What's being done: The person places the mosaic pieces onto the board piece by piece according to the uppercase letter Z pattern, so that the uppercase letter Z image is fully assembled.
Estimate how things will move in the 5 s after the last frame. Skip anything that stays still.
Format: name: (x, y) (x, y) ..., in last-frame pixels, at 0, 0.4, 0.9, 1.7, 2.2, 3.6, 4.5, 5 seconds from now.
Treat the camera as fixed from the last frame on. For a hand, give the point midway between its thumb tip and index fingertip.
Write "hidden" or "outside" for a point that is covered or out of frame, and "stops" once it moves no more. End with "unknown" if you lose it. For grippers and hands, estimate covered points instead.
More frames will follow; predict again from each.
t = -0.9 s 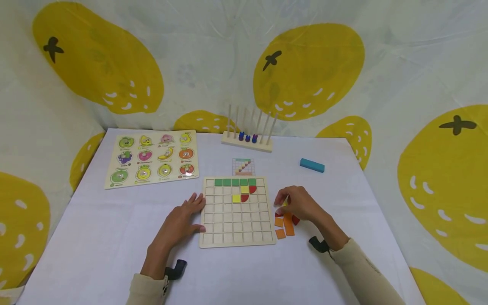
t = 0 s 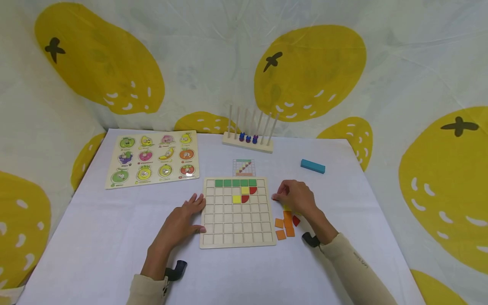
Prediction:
red quarter-circle tile: (275, 197) (276, 196) (273, 197) (265, 197) (242, 201) (237, 207) stops
right hand: (281, 197) (280, 193) (279, 196) (269, 196) (246, 199) (262, 200) (292, 208) (288, 203)

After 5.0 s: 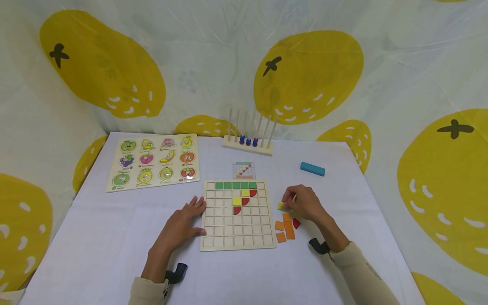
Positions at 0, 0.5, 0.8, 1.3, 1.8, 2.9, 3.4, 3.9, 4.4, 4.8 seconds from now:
yellow square tile: (281, 206) (261, 204) (248, 207) (230, 206) (228, 210) stops
right hand: (288, 206) (267, 204) (255, 206) (237, 207) (233, 211) (288, 211) (303, 224) (302, 223) (303, 224) (300, 221)

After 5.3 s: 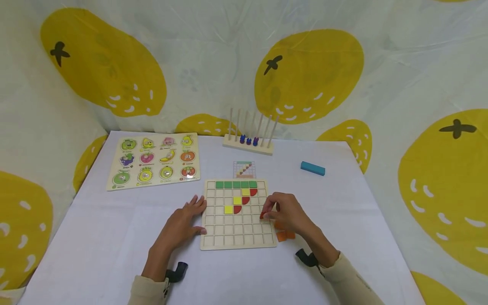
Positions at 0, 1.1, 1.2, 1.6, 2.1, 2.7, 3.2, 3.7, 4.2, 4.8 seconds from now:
red quarter-circle tile: (262, 216) (228, 219) stops
yellow square tile: (299, 211) (299, 211) (299, 211) (299, 211) (299, 211) (299, 211) (299, 212) (282, 208) (249, 209) (220, 217)
right hand: (268, 216) (231, 220) (230, 220) (240, 216) (275, 208) (306, 211) (303, 214) (289, 208) (256, 209) (226, 216)

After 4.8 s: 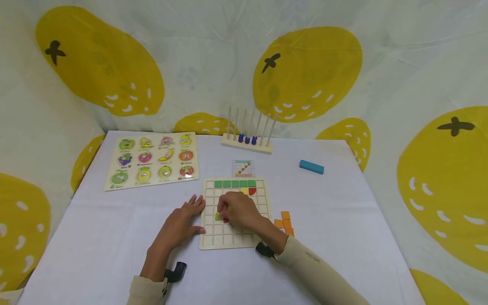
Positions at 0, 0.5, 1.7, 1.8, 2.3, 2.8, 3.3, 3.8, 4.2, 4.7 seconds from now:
orange square tile: (285, 215) (285, 215) (285, 215) (285, 215) (286, 215) (261, 210) (227, 220) (217, 226) stops
right hand: (224, 215) (222, 218) (291, 213) (291, 214) (290, 215) (266, 210) (233, 223) (222, 226) (222, 229) (243, 224)

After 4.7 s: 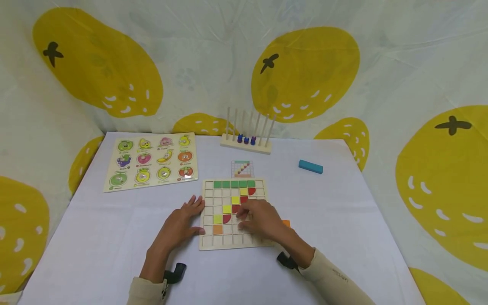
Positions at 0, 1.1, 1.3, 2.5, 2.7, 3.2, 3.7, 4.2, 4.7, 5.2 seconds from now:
orange square tile: hidden (277, 223) (278, 220) (230, 226) (227, 227) stops
orange square tile: (287, 223) (287, 223) (287, 223) (287, 223) (287, 223) (287, 223) (287, 223) (287, 223) (286, 225) (268, 223)
right hand: (242, 224) (282, 224) (282, 222) (234, 227) (231, 227) (232, 230) (259, 222) (290, 223) (292, 227) (275, 224)

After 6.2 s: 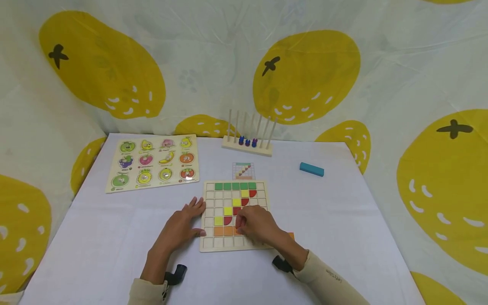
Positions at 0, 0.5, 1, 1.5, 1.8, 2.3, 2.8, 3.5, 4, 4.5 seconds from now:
orange square tile: (280, 238) (280, 238) (280, 238) (280, 233) (275, 223) (251, 228) stops
orange square tile: (291, 236) (291, 236) (291, 236) (291, 236) (291, 236) (291, 236) (291, 236) (291, 236) (288, 235) (277, 227)
right hand: (243, 231) (258, 226) (285, 236) (286, 234) (282, 224) (257, 229) (252, 230) (285, 230) (294, 238) (283, 228)

